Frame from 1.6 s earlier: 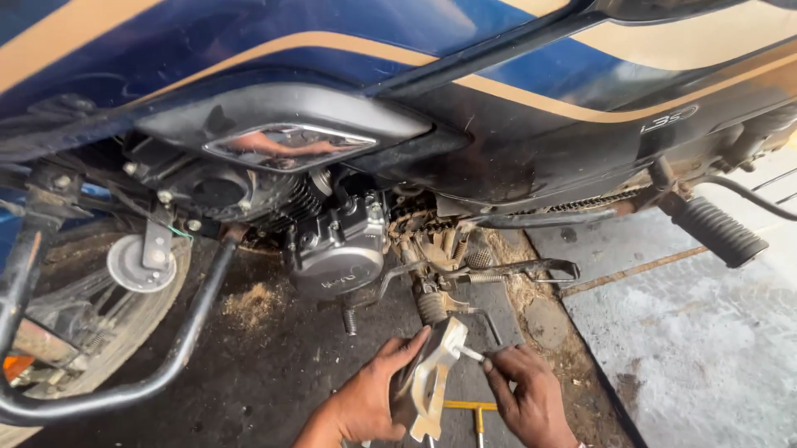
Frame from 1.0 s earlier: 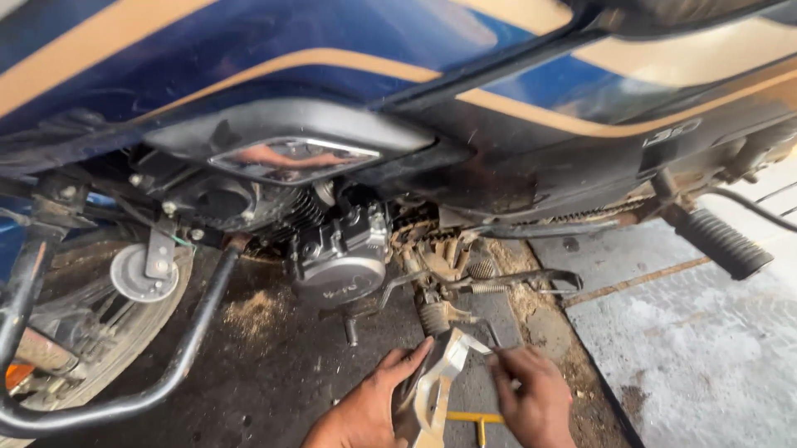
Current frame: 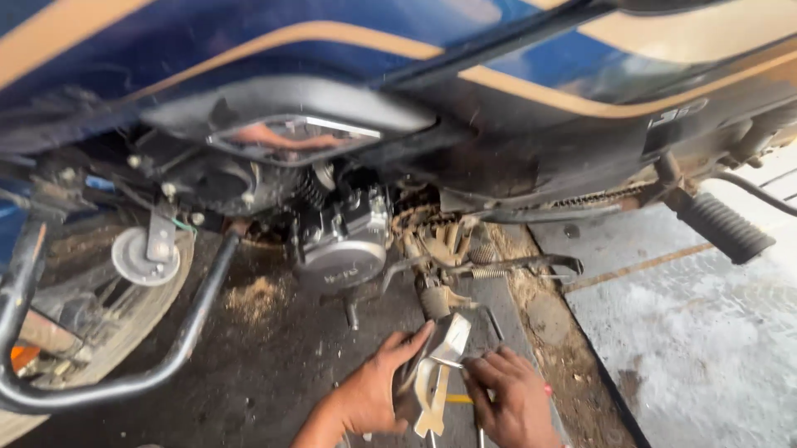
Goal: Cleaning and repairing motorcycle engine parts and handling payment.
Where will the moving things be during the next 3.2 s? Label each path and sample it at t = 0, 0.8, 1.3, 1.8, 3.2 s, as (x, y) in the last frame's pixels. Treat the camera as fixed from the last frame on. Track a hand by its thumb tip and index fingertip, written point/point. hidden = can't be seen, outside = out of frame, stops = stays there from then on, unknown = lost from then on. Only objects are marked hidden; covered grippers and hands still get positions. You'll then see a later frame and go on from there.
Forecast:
red-handled screwdriver: (488, 375) (492, 418) (484, 437) (481, 424) outside
left hand: (413, 431)/(429, 323) (411, 436)/(430, 324) (407, 434)/(432, 325) (408, 436)/(431, 327) (416, 447)/(426, 334)
right hand: (475, 370)/(477, 357) (481, 419)/(479, 407) (475, 425)/(476, 413) (481, 426)/(479, 421) outside

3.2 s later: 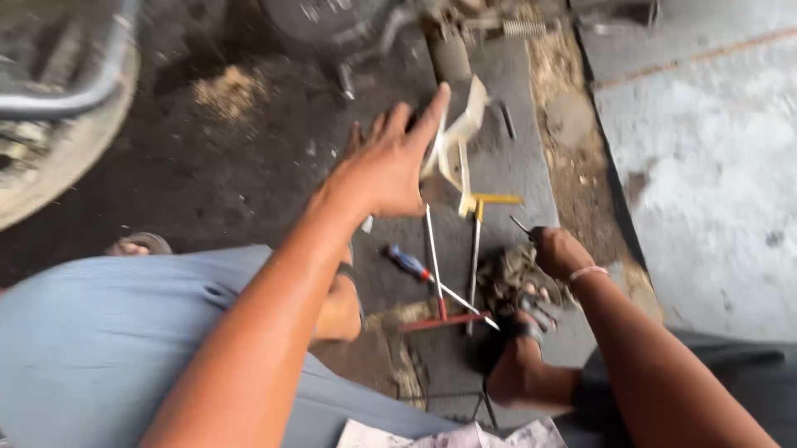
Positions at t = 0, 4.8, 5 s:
red-handled screwdriver: (536, 236) (624, 286) hidden
left hand: (420, 211)/(441, 86) (546, 337)/(571, 330) (580, 363)/(646, 343)
right hand: (539, 240)/(531, 234) outside outside/(665, 436)

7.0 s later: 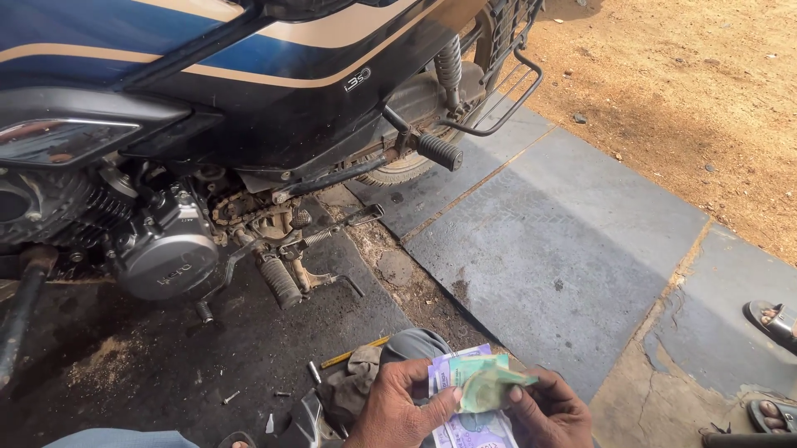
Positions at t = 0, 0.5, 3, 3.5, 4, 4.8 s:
silver metal sprocket cover: (305, 418) (305, 418) (305, 418) (305, 418) (305, 418) outside
dirty grey-brown rag: (352, 381) (352, 381) (352, 381) (352, 381) (352, 381) (351, 401)
bunch of rupee banknotes: (473, 396) (482, 392) outside outside hidden hidden
left hand: (457, 395)/(464, 387) (460, 378)/(461, 375) unknown
right hand: (518, 392)/(519, 377) (512, 394)/(509, 373) outside outside (503, 184)/(500, 186) (358, 367)/(357, 368)

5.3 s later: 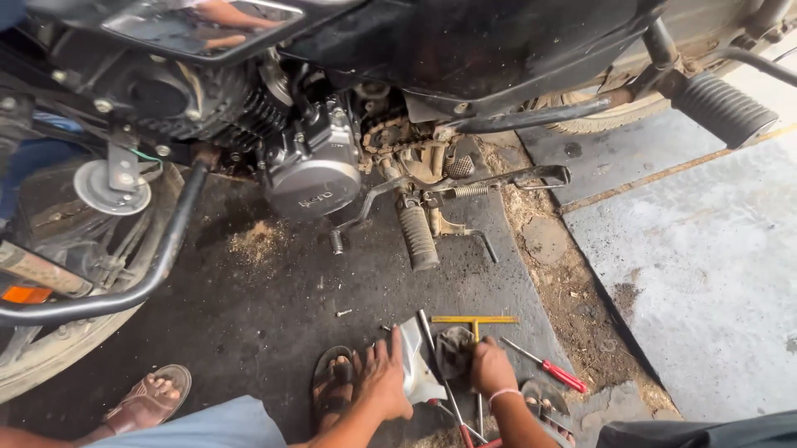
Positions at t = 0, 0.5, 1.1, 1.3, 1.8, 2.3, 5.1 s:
silver metal sprocket cover: (413, 363) (428, 223) (439, 199) (459, 218) (440, 205) (448, 213) hidden
dirty grey-brown rag: (457, 353) (536, 239) (455, 200) (486, 212) (447, 122) (471, 184) (686, 290)
left hand: (407, 414)/(391, 320) (420, 275)/(386, 169) (451, 254)/(413, 176) (459, 273)/(420, 174) (469, 258)/(424, 175) (461, 265)/(440, 175) unknown
right hand: (472, 360)/(473, 341) (547, 233)/(536, 207) (479, 248)/(479, 218) (525, 252)/(515, 245) (469, 190)/(482, 153) (489, 215)/(498, 192) (681, 282)/(668, 270)

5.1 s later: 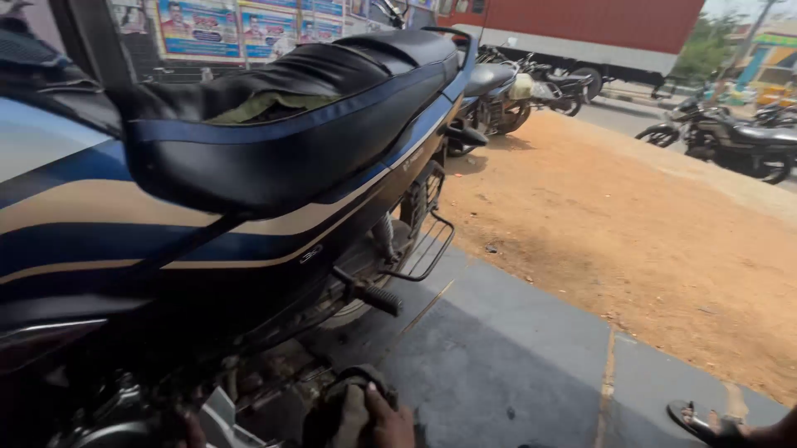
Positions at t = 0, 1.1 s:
dirty grey-brown rag: (341, 413) (277, 440)
right hand: (409, 398)/(403, 394) outside/(269, 447)

